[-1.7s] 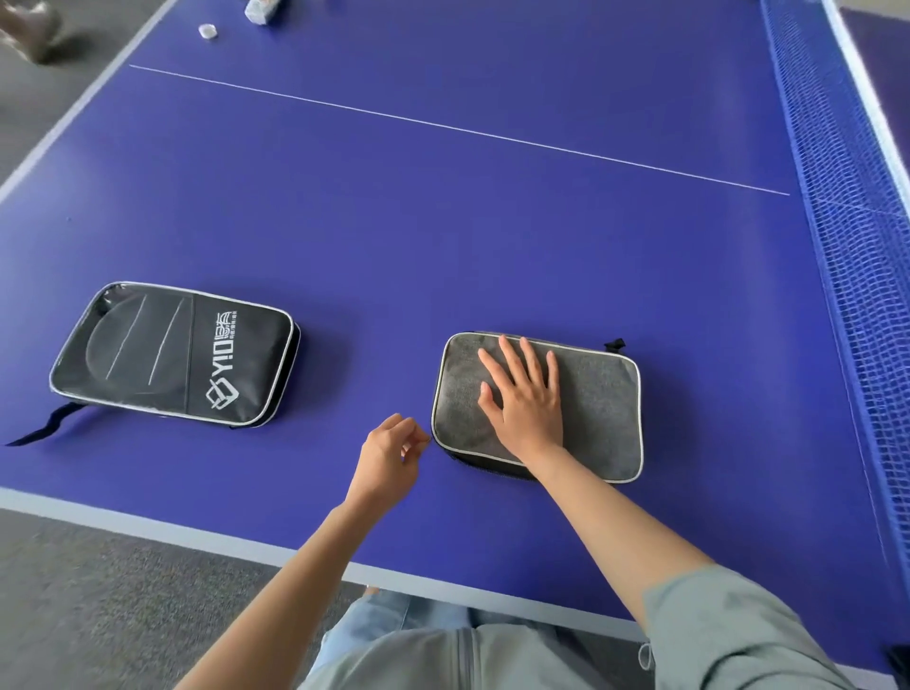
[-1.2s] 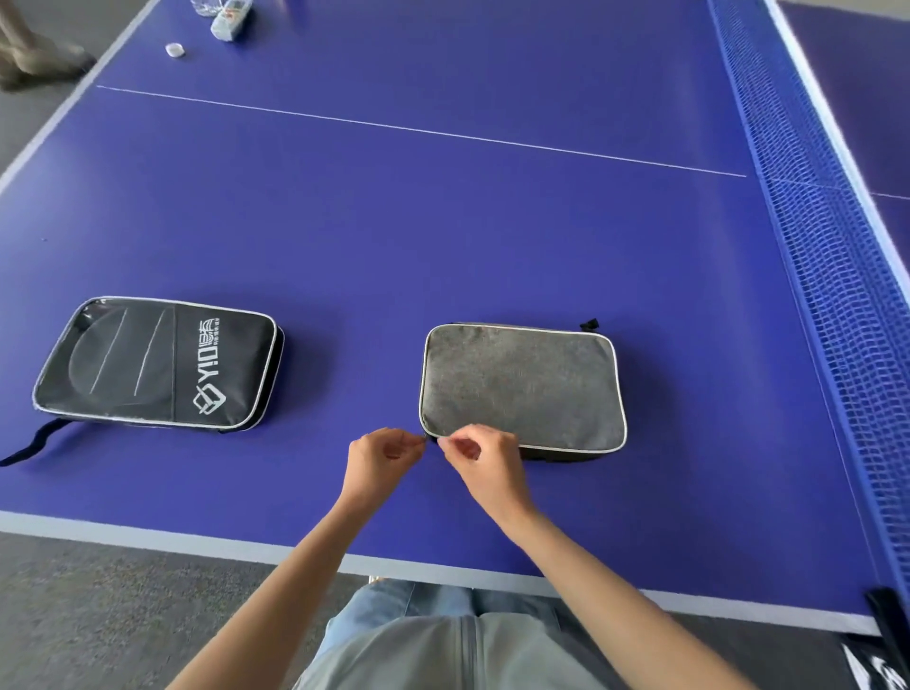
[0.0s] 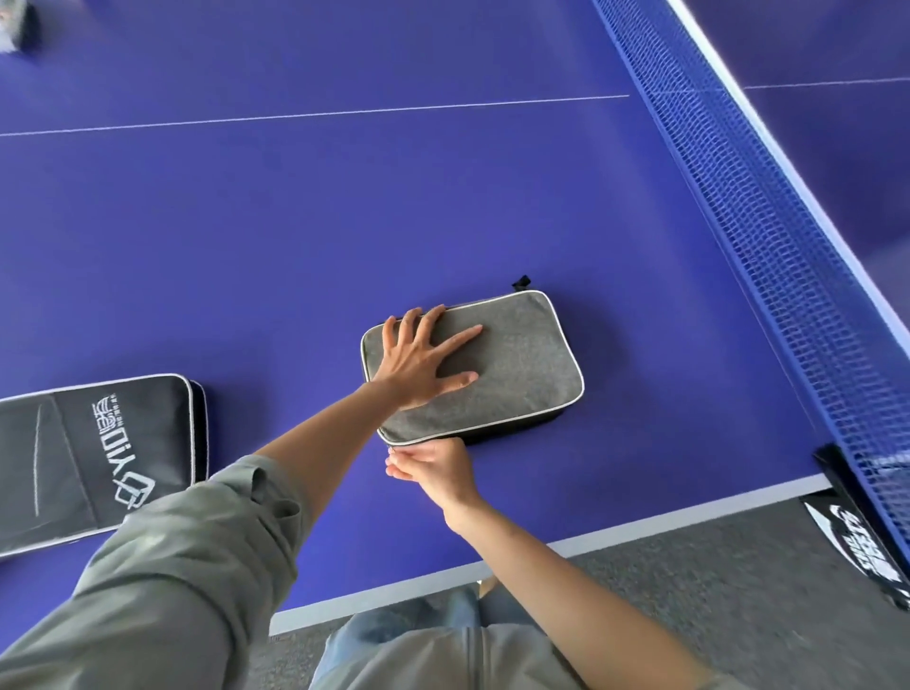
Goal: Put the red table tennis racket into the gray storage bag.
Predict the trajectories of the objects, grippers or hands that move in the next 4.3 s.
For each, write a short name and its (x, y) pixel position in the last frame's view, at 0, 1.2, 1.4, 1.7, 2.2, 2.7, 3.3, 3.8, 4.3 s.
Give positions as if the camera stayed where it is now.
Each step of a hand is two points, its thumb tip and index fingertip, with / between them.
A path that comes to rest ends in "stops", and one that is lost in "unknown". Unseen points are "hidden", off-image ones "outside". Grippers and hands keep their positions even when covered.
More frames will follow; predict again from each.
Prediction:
gray storage bag: (472, 367) (402, 368) (402, 370) (404, 368) (408, 381) (410, 391) (409, 396) stops
left hand: (472, 372)/(475, 324) (416, 372)/(396, 328) (417, 372)/(397, 327) (435, 354)/(403, 316) (507, 353)/(476, 300) (509, 366)/(482, 314) (506, 341)/(467, 295) (498, 335)/(467, 297) (504, 340)/(470, 314)
right hand: (397, 457)/(396, 452) (459, 423)/(457, 429) (506, 380)/(504, 382) (515, 351)/(514, 352) (513, 408)/(520, 412) (527, 371)/(532, 373) (532, 392)/(539, 395) (525, 387)/(531, 389) (526, 380)/(529, 379)

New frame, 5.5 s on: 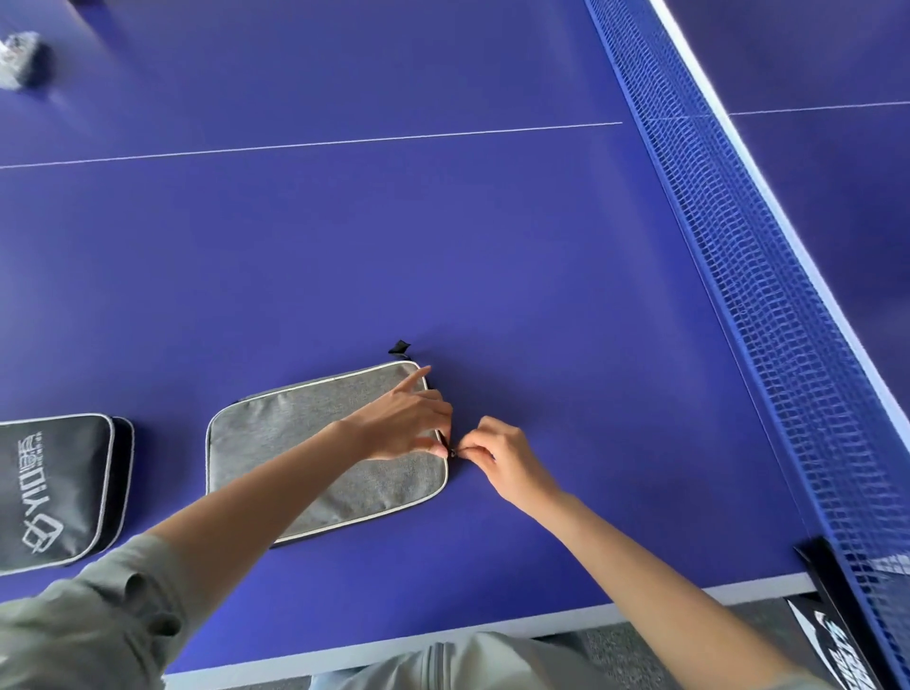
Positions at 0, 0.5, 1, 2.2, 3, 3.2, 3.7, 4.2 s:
gray storage bag: (327, 451) (326, 471) (328, 471) (334, 481) (329, 452) stops
left hand: (454, 450)/(444, 436) (453, 441)/(438, 428) (449, 428)/(423, 397) (452, 439)/(422, 354) (460, 488)/(433, 375) (457, 494)/(420, 383) (452, 491)/(421, 385) (457, 499)/(418, 382)
right hand: (465, 444)/(461, 450) (466, 441)/(461, 446) (466, 427)/(460, 433) (468, 436)/(461, 434) (465, 480)/(460, 483) (461, 478)/(456, 480) (461, 468)/(461, 474) (462, 489)/(462, 490)

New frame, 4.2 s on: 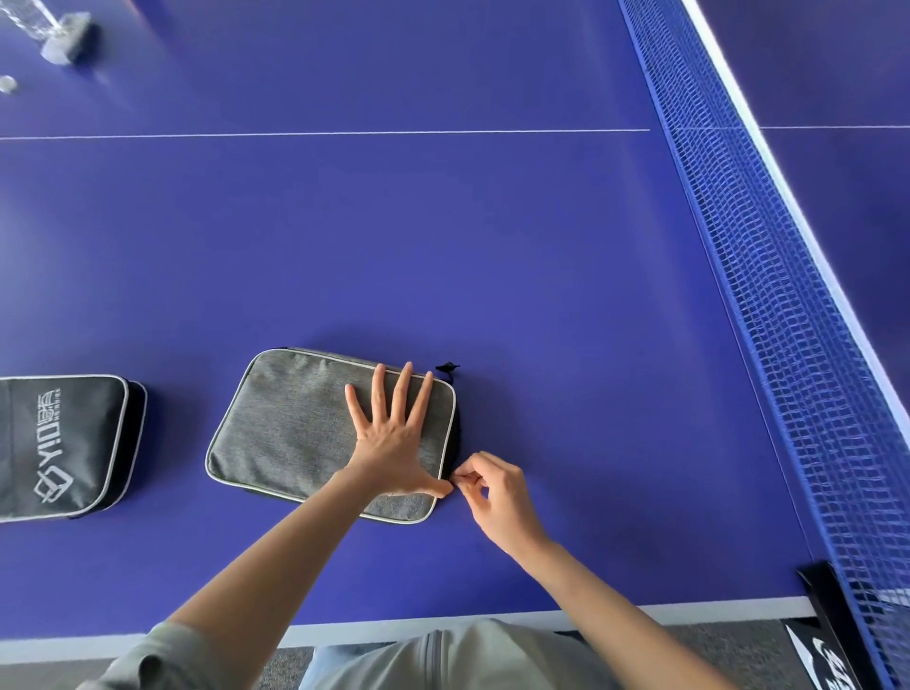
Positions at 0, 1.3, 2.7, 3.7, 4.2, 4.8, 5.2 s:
gray storage bag: (333, 434) (333, 432) (343, 418) (345, 450) (347, 449) (350, 454) (350, 459)
left hand: (454, 488)/(424, 368) (422, 470)/(430, 399) (459, 432)/(461, 418) (459, 418)/(463, 414) (455, 404)/(438, 344) (463, 417)/(447, 351) (465, 424)/(454, 350)
right hand: (460, 478)/(459, 480) (445, 475)/(448, 473) (466, 437)/(470, 439) (476, 423)/(477, 426) (478, 420)/(473, 409) (484, 414)/(486, 421) (479, 431)/(484, 439)

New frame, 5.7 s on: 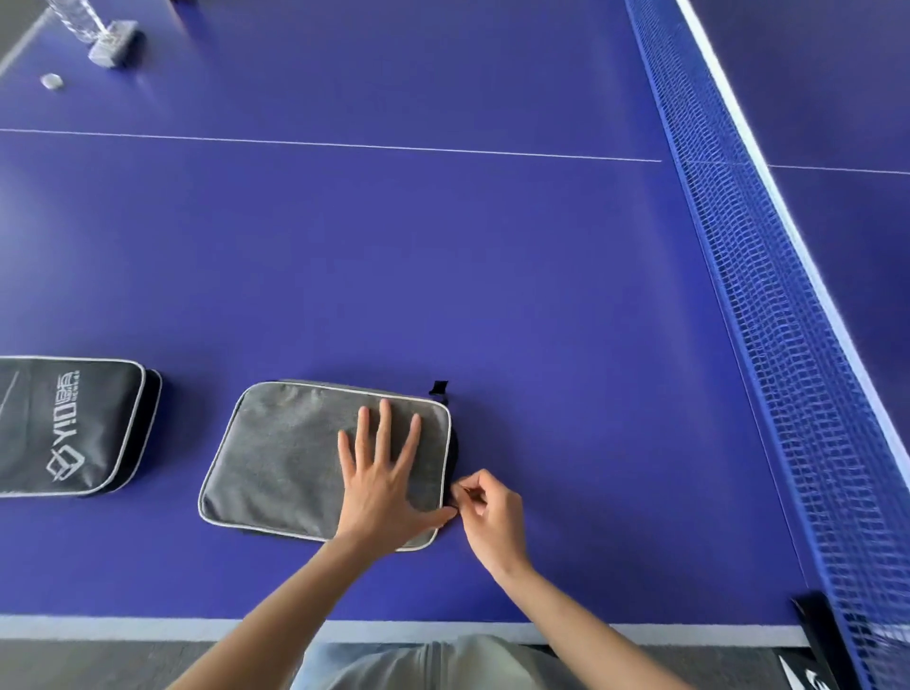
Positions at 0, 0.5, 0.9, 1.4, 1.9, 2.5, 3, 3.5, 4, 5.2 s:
gray storage bag: (327, 464) (364, 401) (357, 399) (356, 396) (356, 395) (356, 398) (353, 393) stops
left hand: (456, 508)/(416, 416) (417, 497)/(439, 415) (395, 496)/(379, 483) (392, 488)/(378, 494) (395, 485)/(380, 491) (400, 483)/(378, 486) (392, 475)/(373, 490) (397, 481)/(379, 480) (393, 493)/(376, 484) (405, 485)/(390, 465)
right hand: (458, 489)/(456, 496) (428, 490)/(428, 493) (409, 489)/(417, 495) (422, 482)/(432, 495) (424, 485)/(436, 501) (411, 490)/(417, 503) (430, 475)/(440, 489) (412, 489)/(415, 487) (403, 497)/(405, 503) (419, 482)/(428, 470)

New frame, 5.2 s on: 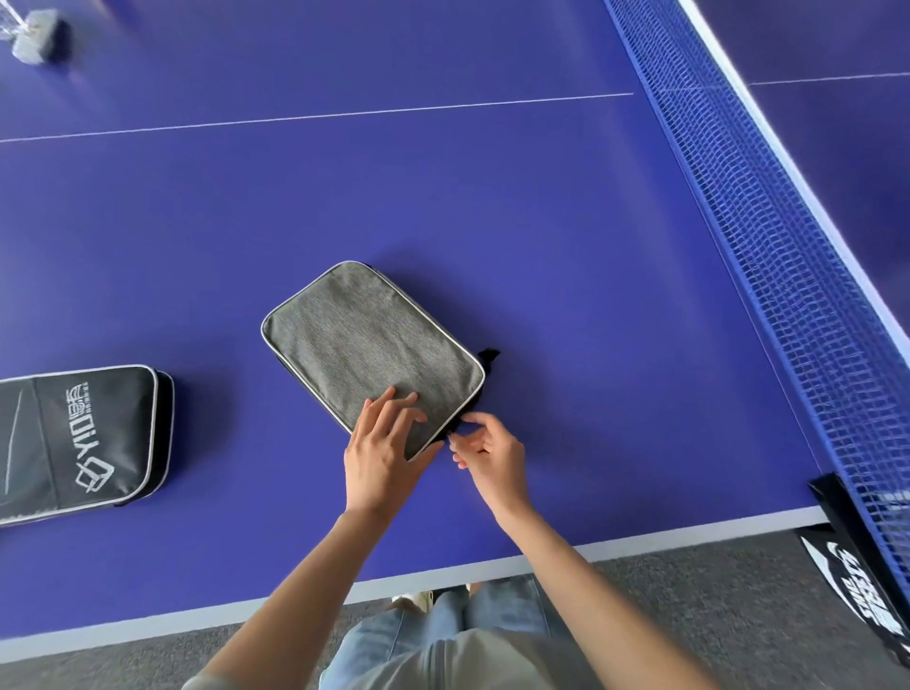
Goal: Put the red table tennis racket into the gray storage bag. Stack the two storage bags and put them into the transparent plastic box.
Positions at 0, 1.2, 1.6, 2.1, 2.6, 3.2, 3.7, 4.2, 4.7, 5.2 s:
gray storage bag: (373, 357) (370, 358) (370, 357) (371, 353) (369, 352) (371, 361) (378, 355) (374, 358) (353, 341) (168, 353)
left hand: (440, 441)/(422, 424) (441, 440)/(471, 399) (437, 458)/(426, 411) (439, 447)/(428, 407) (455, 418)/(454, 366) (364, 343)/(326, 298) (363, 381)/(297, 357) (330, 383)/(316, 433) (328, 375)/(311, 384) (126, 394)/(115, 404)
right hand: (452, 436)/(459, 423) (456, 435)/(454, 439) (465, 432)/(462, 438) (503, 378)/(503, 384) (496, 372)/(499, 378) (447, 357)/(456, 335) (430, 292)/(429, 269) (435, 366)/(483, 385) (414, 350)/(435, 370) (234, 357)/(282, 370)

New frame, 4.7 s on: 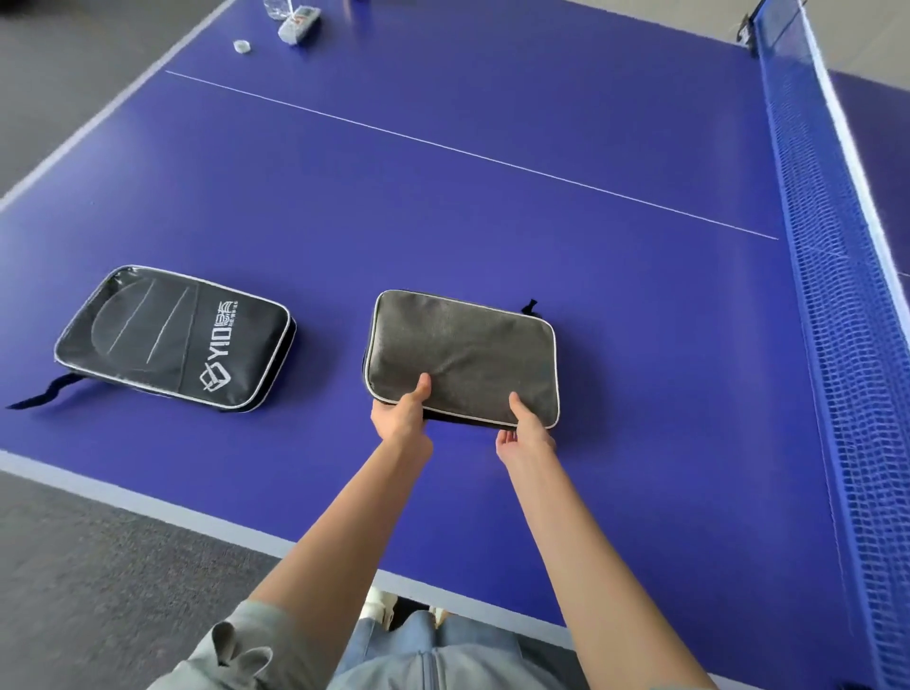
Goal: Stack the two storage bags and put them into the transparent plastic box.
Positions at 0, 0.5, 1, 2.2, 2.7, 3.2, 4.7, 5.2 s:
gray storage bag: (462, 359) (325, 309) (145, 303) (163, 301) (178, 302) (453, 597) outside outside
black storage bag with white logo: (176, 339) (176, 339) (176, 339) (235, 376) (254, 374) (447, 570) outside outside
left hand: (433, 378)/(412, 379) (283, 327)/(265, 330) (89, 311)/(93, 314) (118, 294)/(148, 343) (139, 308)/(168, 323) (391, 593)/(410, 551) outside outside
right hand: (509, 389)/(516, 413) (374, 334)/(398, 359) (166, 336)/(216, 366) (179, 316)/(203, 358) (192, 332)/(224, 357) outside outside outside

